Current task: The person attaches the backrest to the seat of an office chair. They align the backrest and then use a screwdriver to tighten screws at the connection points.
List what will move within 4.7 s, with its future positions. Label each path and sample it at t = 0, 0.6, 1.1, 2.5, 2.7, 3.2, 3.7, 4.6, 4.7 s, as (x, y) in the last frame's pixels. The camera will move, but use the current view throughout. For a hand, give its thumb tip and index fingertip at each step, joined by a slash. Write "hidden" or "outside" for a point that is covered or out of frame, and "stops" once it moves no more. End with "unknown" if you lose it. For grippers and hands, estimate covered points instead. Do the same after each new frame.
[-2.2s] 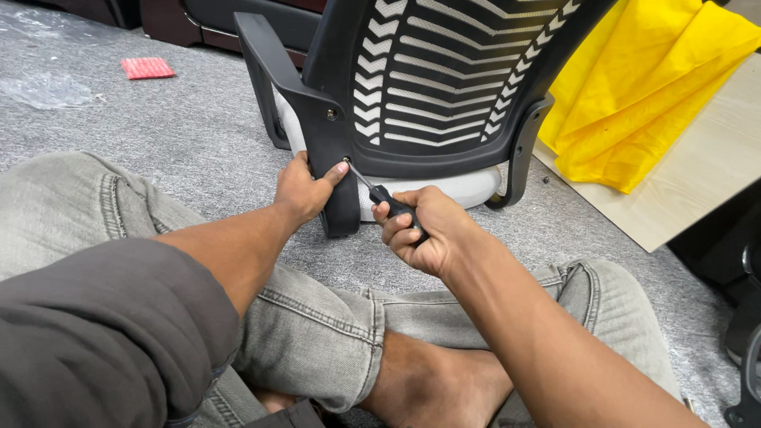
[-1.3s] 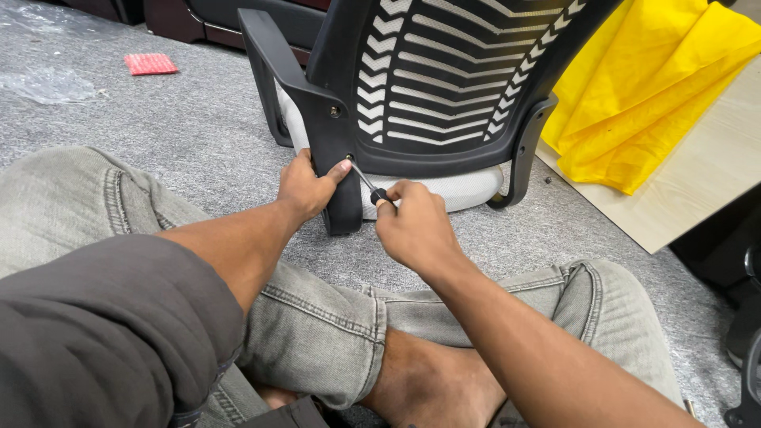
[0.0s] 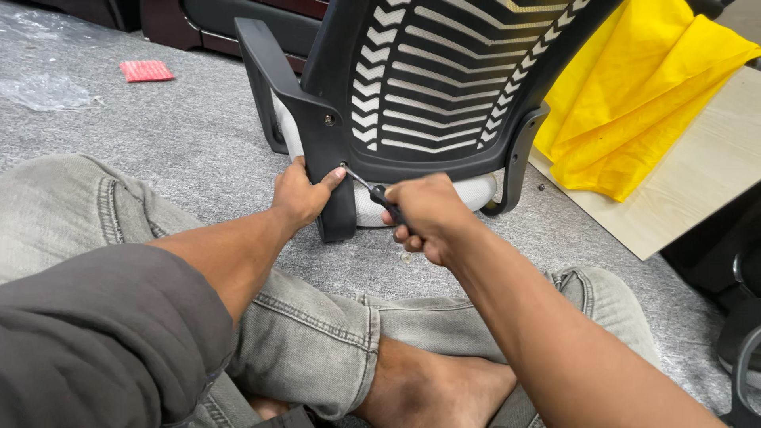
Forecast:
right hand: (393, 194)/(382, 202) (391, 206)/(397, 193) (372, 226)/(380, 210) (387, 214)/(398, 211) (380, 214)/(387, 213) (385, 201)/(379, 212) (382, 211)/(387, 207) (382, 204)/(382, 216) (380, 207)/(380, 216)

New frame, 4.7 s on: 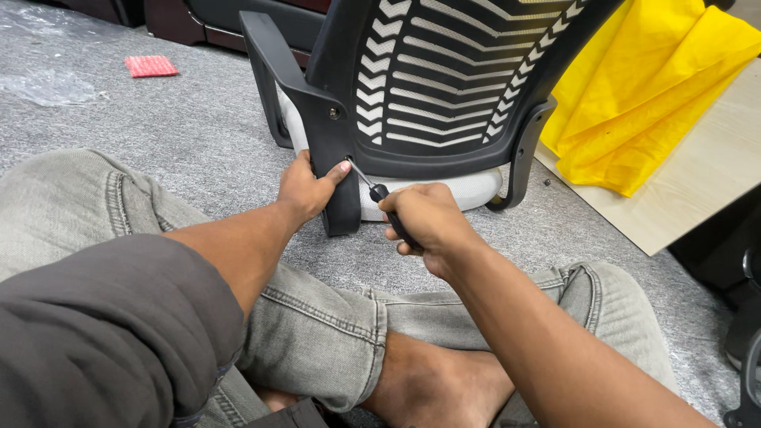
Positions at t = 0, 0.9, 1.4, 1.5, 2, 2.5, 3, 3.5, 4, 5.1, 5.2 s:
black-handled screwdriver: (380, 194) (375, 186) (375, 193) (375, 193) (375, 192) (375, 194) (384, 202) (463, 206) (504, 201) (526, 193) (533, 191)
black and white office chair: (419, 108) (419, 108) (419, 108) (419, 108) (419, 108) (419, 108) (419, 108) (420, 109) (417, 106) (326, 75) (329, 77)
left hand: (348, 166)/(322, 159) (347, 167)/(321, 161) (347, 167)/(321, 161) (347, 166)/(322, 160) (347, 167)/(322, 161) (346, 167)/(320, 161) (355, 180)/(316, 159) (371, 198)/(304, 138) (355, 191)/(291, 143) (238, 148)/(195, 117) (237, 147)/(198, 123)
right hand: (386, 201)/(386, 210) (384, 192)/(390, 210) (382, 201)/(383, 218) (381, 198)/(383, 215) (380, 199)/(385, 213) (381, 197)/(378, 218) (395, 203)/(388, 214) (471, 211)/(462, 215) (507, 211)/(498, 210) (528, 205)/(518, 198) (532, 202)/(524, 197)

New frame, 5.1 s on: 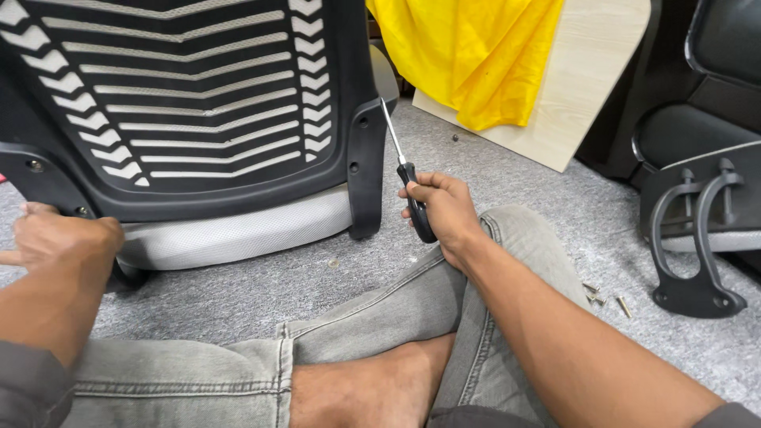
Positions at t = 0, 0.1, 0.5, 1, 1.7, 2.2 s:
black-handled screwdriver: (408, 175) (414, 171) (461, 153) (564, 174) (627, 266) (615, 261)
black and white office chair: (196, 125) (202, 125) (216, 126) stops
left hand: (120, 232)/(61, 219) (118, 232)/(67, 223) (237, 190)/(185, 165) (484, 160)/(477, 149) (573, 179)/(567, 167) (510, 179)/(506, 166)
right hand: (412, 187)/(405, 182) (415, 182)/(410, 178) (442, 167)/(452, 170) (547, 193)/(544, 193) (623, 285)/(625, 280) (605, 272)/(612, 272)

